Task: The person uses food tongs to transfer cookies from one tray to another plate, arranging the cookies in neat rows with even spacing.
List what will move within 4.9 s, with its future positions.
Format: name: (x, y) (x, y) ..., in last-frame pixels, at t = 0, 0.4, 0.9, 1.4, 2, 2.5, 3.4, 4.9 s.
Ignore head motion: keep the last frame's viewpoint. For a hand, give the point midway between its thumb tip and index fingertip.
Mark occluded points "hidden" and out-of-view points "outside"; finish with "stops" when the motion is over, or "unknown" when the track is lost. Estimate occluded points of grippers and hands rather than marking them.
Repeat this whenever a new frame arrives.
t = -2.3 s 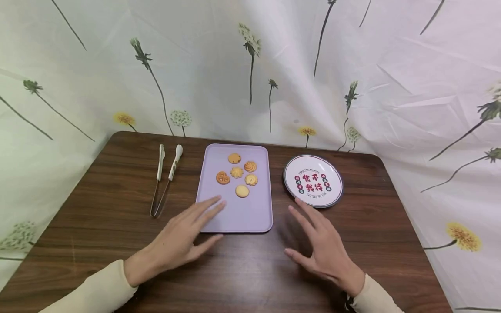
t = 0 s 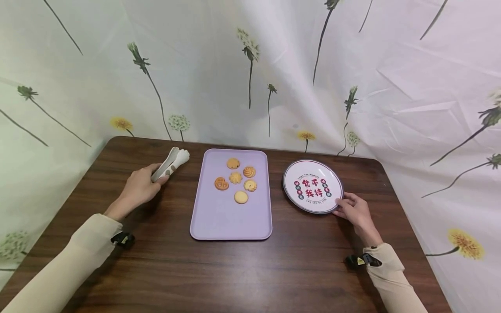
white-tipped metal food tongs: (159, 176) (162, 175) (174, 181) (182, 186) (185, 186) (182, 188) (188, 189) (195, 189)
round white plate with red characters: (313, 187) (312, 187) (309, 189) (304, 192) (303, 194) stops
brown heart-shaped cookie: (222, 183) (222, 183) (222, 183) (222, 183) (222, 183) (221, 185) (222, 186) (238, 187)
left hand: (155, 169) (161, 167) (177, 178) (184, 182) (189, 181) (186, 185) (190, 186) (199, 189)
right hand: (329, 196) (327, 197) (324, 200) (320, 201) (317, 202) stops

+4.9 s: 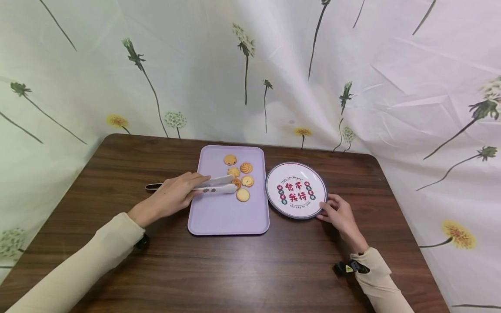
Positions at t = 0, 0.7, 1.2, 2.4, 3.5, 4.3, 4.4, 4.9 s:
white-tipped metal food tongs: (193, 185) (203, 192) (203, 193) (203, 192) (214, 179) (260, 173) (264, 172) (280, 173)
brown heart-shaped cookie: (236, 183) (235, 186) (237, 186) (237, 184) (251, 174) (289, 175) (292, 174) (306, 176)
left hand: (196, 185) (205, 188) (206, 189) (205, 188) (218, 176) (261, 172) (265, 172) (280, 172)

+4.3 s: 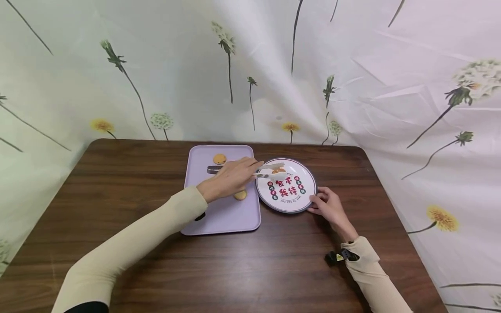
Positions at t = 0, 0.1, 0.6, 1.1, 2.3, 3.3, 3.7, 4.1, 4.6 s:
white-tipped metal food tongs: (248, 170) (252, 169) (269, 170) (269, 170) (225, 169) (204, 192) (204, 191) (204, 190) (214, 180)
brown heart-shaped cookie: (278, 171) (281, 170) (294, 171) (295, 171) (293, 176) stops
plain pale round cookie: (240, 194) (240, 194) (240, 194) (240, 194) (240, 194) (240, 194) (240, 193) (240, 191) (251, 179)
left hand: (249, 169) (254, 169) (269, 168) (270, 167) (227, 168) (207, 192) (208, 192) (208, 189) (218, 179)

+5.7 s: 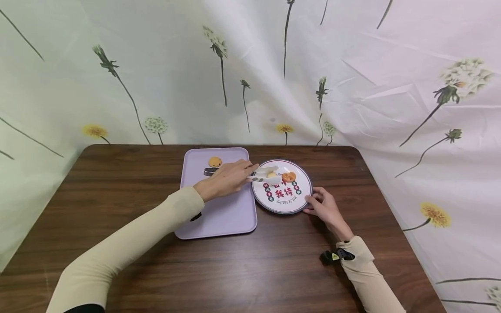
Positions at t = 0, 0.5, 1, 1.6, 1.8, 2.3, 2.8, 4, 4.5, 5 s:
white-tipped metal food tongs: (244, 174) (246, 174) (244, 171) (216, 169) (209, 172) (199, 180) (201, 182) (203, 180) (219, 176) (229, 175)
round golden cookie with center dimple: (236, 181) (236, 181) (236, 181) (236, 181) (236, 181) (236, 181) (236, 180) (238, 176) (253, 172) (259, 174)
left hand: (245, 173) (247, 172) (243, 169) (219, 165) (211, 168) (202, 177) (203, 179) (207, 176) (222, 174) (230, 173)

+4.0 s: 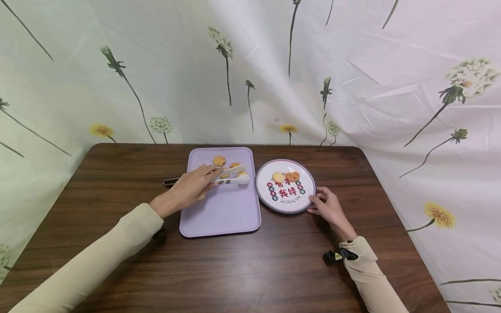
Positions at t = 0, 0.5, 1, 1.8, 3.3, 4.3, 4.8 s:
white-tipped metal food tongs: (208, 179) (224, 175) (233, 174) (237, 176) (190, 173) (191, 181) (190, 181)
round golden cookie with center dimple: (243, 176) (257, 172) (263, 173) (266, 175) stops
left hand: (212, 175) (226, 173) (235, 173) (241, 174) (194, 167) (193, 176) (193, 176)

